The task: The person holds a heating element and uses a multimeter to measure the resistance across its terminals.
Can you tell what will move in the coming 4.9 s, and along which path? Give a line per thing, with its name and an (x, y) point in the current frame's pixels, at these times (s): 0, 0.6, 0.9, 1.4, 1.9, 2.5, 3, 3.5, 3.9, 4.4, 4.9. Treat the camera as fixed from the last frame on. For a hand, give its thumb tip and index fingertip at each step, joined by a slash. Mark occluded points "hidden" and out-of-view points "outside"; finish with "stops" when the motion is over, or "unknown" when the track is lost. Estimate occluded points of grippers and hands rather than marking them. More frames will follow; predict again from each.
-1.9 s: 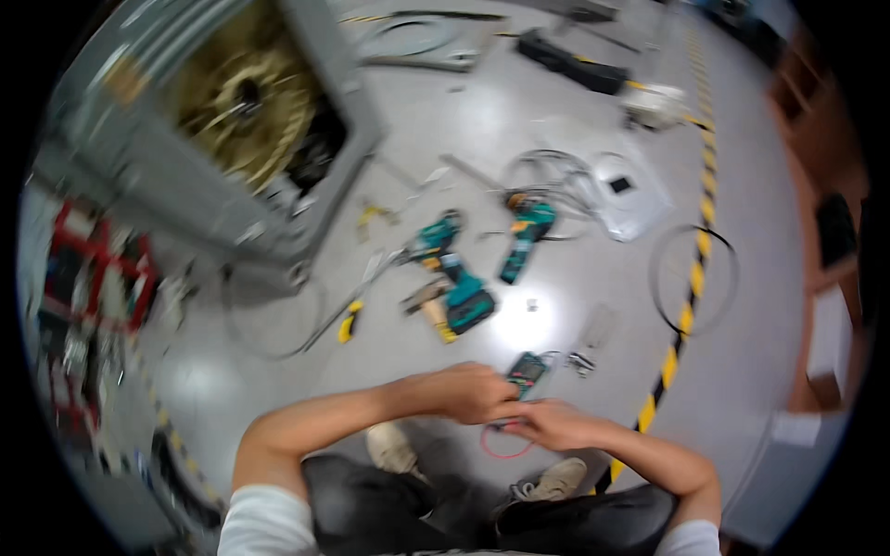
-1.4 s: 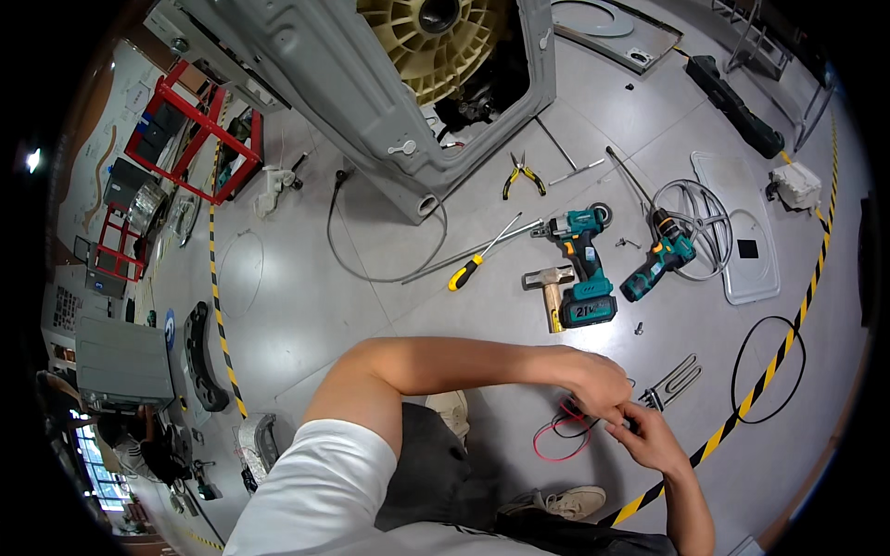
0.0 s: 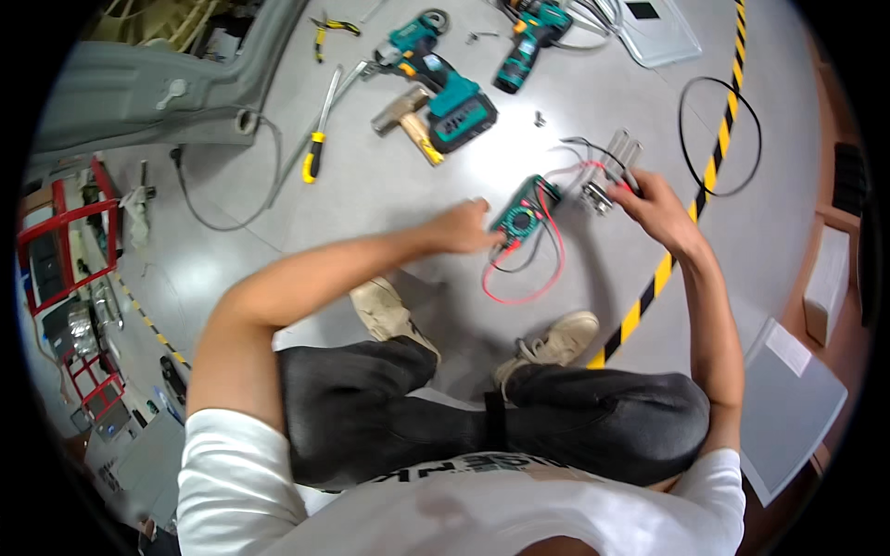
green digital multimeter: (526, 213) (534, 206) (490, 254) outside outside outside outside hidden hidden outside hidden
red and black test probes: (626, 181) (635, 216) (711, 288) hidden hidden hidden hidden hidden hidden hidden hidden
left hand: (504, 238)/(486, 210) (532, 252)/(510, 214) (499, 316)/(467, 271) outside outside outside outside outside outside outside unknown
right hand: (609, 193)/(624, 206) (624, 225)/(641, 236) (695, 307)/(703, 322) unknown

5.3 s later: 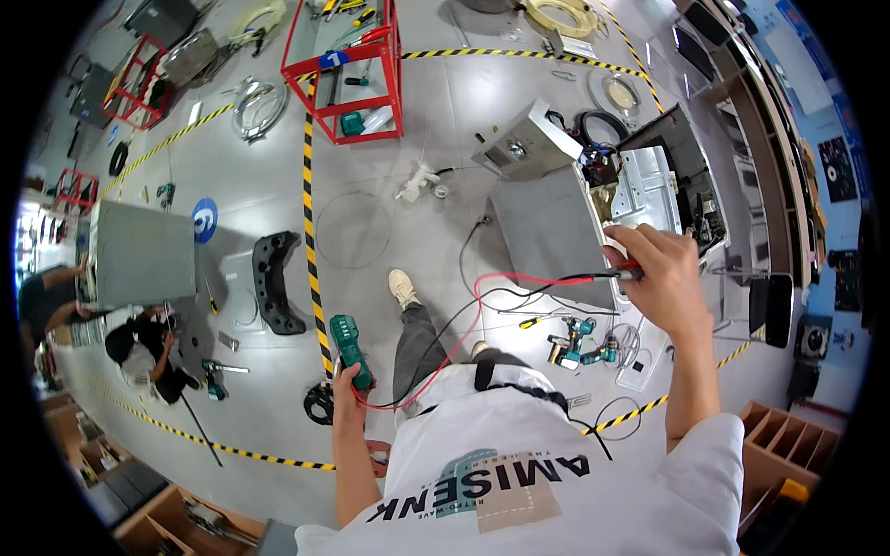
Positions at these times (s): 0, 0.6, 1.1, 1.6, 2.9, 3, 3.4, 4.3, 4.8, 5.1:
green digital multimeter: (350, 352) (326, 130) (420, 20) outside (637, 24) (644, 28) (641, 30) (619, 6) (515, 32) (450, 45)
red and black test probes: (623, 271) (509, 186) (501, 98) (502, 40) (507, 124) (507, 119) (523, 67) (547, 75) (482, 27) (432, 32)
left hand: (355, 368)/(355, 361) (324, 140)/(328, 141) (415, 20)/(417, 31) outside/(464, 7) (632, 11)/(632, 28) (639, 14)/(639, 32) (637, 17)/(638, 34) outside/(611, 11) (511, 12)/(525, 34) (472, 35)/(482, 57)
right hand: (615, 257)/(617, 239) (506, 184)/(509, 173) (500, 102)/(505, 95) (499, 35)/(502, 42) (510, 116)/(496, 145) (512, 109)/(493, 135) (528, 59)/(508, 75) (537, 64)/(527, 76) (499, 24)/(497, 28) (446, 39)/(443, 42)

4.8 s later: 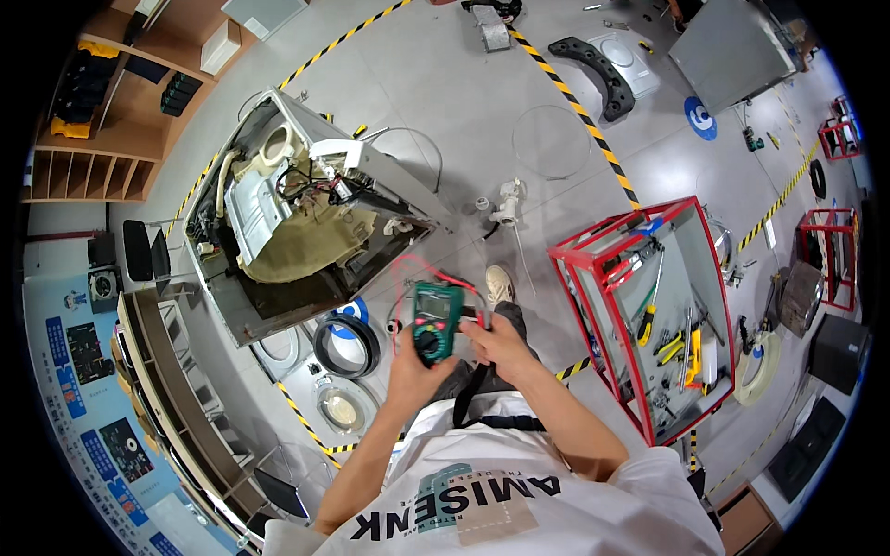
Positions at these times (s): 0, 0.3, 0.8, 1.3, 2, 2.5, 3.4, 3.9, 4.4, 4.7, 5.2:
green digital multimeter: (434, 322) (517, 276) (545, 255) (532, 266) (552, 297) (540, 296) (485, 296) (460, 310) (440, 330) (437, 340) (445, 356)
red and black test probes: (483, 314) (550, 289) (576, 262) (565, 280) (582, 318) (573, 317) (525, 307) (499, 325) (480, 341) (475, 350) (478, 380)
left hand: (450, 360)/(421, 329) (490, 288)/(465, 259) (420, 210)/(410, 193) (436, 196)/(425, 170) (740, 155)/(711, 99) (571, 239)/(569, 218) (467, 317)/(472, 293) (447, 335)/(451, 303) (430, 356)/(434, 326) (431, 367)/(433, 336) (433, 391)/(435, 346)
right hand: (459, 322)/(463, 326) (525, 278)/(529, 282) (555, 252)/(560, 264) (542, 268)/(544, 274) (562, 300)/(565, 307) (555, 297)/(560, 304) (498, 298)/(506, 308) (462, 321)/(478, 319) (443, 339)/(462, 338) (445, 347)/(460, 350) (457, 363)/(464, 362)

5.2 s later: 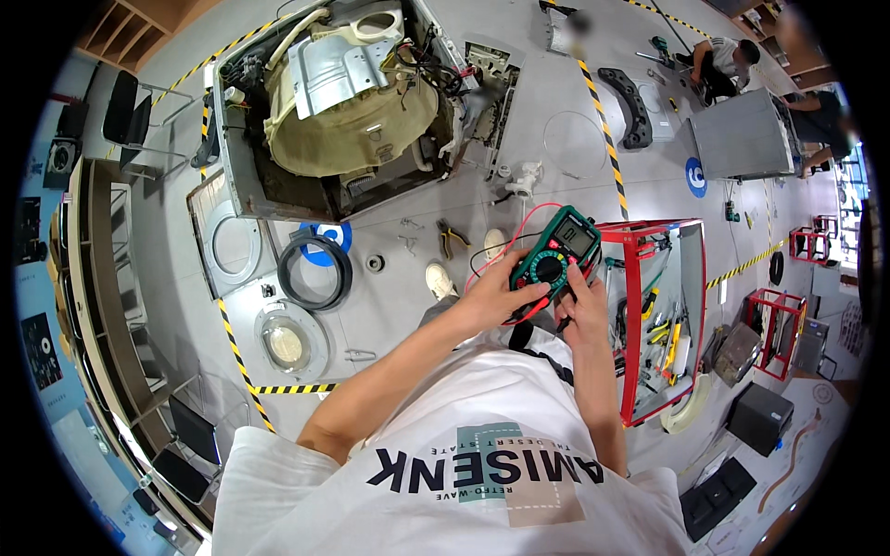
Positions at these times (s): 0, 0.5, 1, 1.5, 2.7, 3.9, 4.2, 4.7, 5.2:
green digital multimeter: (556, 257) (567, 257) (606, 250) (649, 201) (651, 198) (620, 168) (577, 173) (508, 223) (507, 241)
red and black test probes: (584, 285) (589, 290) (611, 293) (651, 244) (660, 226) (637, 198) (612, 184) (562, 234) (537, 237)
left hand: (545, 288)/(537, 251) (555, 291)/(546, 253) (545, 220)/(528, 203) (521, 110)/(478, 127) (494, 98)/(462, 111) (595, 176)/(582, 175) (569, 184)/(565, 180) (518, 254)/(490, 230) (522, 289)/(483, 249)
right hand: (571, 264)/(568, 268) (582, 266)/(577, 266) (627, 255)/(613, 255) (667, 205)/(657, 210) (662, 202)/(659, 210) (633, 170)/(627, 176) (593, 175)/(590, 179) (535, 238)/(540, 249) (523, 249)/(526, 267)

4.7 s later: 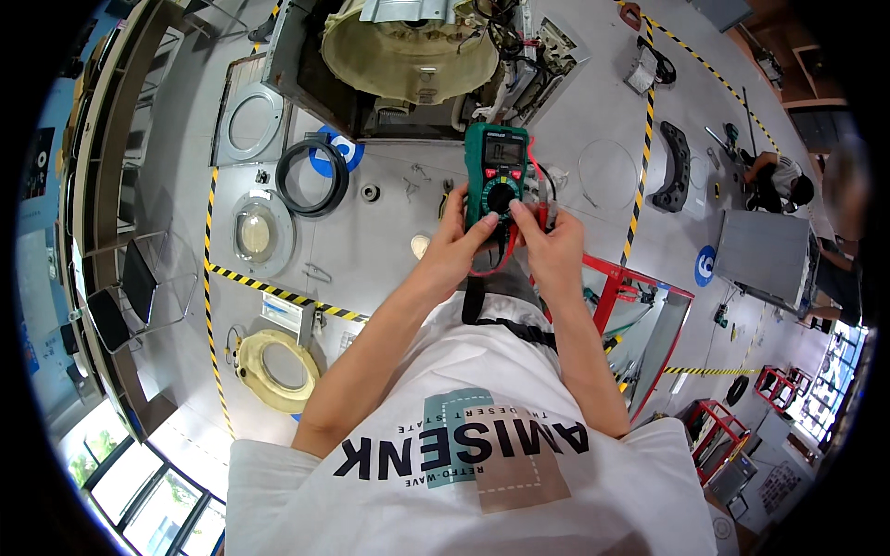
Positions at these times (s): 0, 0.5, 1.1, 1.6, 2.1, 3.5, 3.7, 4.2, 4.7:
green digital multimeter: (498, 181) (489, 198) (469, 184) (463, 188) (463, 184) (689, 378) (664, 351) (620, 342) hidden
red and black test probes: (547, 215) (520, 208) (506, 216) (495, 208) (496, 199) (679, 403) (655, 367) (609, 357) hidden
left hand: (493, 214)/(478, 183) (482, 252)/(462, 196) (464, 239)/(445, 180) (458, 242)/(449, 191) (469, 238)/(449, 184) (509, 273)/(513, 268) (497, 270)/(498, 266) (487, 283)/(485, 280) (370, 327)/(369, 326)
right hand: (517, 206)/(518, 221) (500, 212)/(497, 234) (490, 211)/(481, 228) (464, 212)/(485, 207) (475, 198)/(492, 212) (684, 392)/(674, 390) (661, 361)/(651, 368) (622, 344)/(614, 351) (608, 357)/(617, 343)

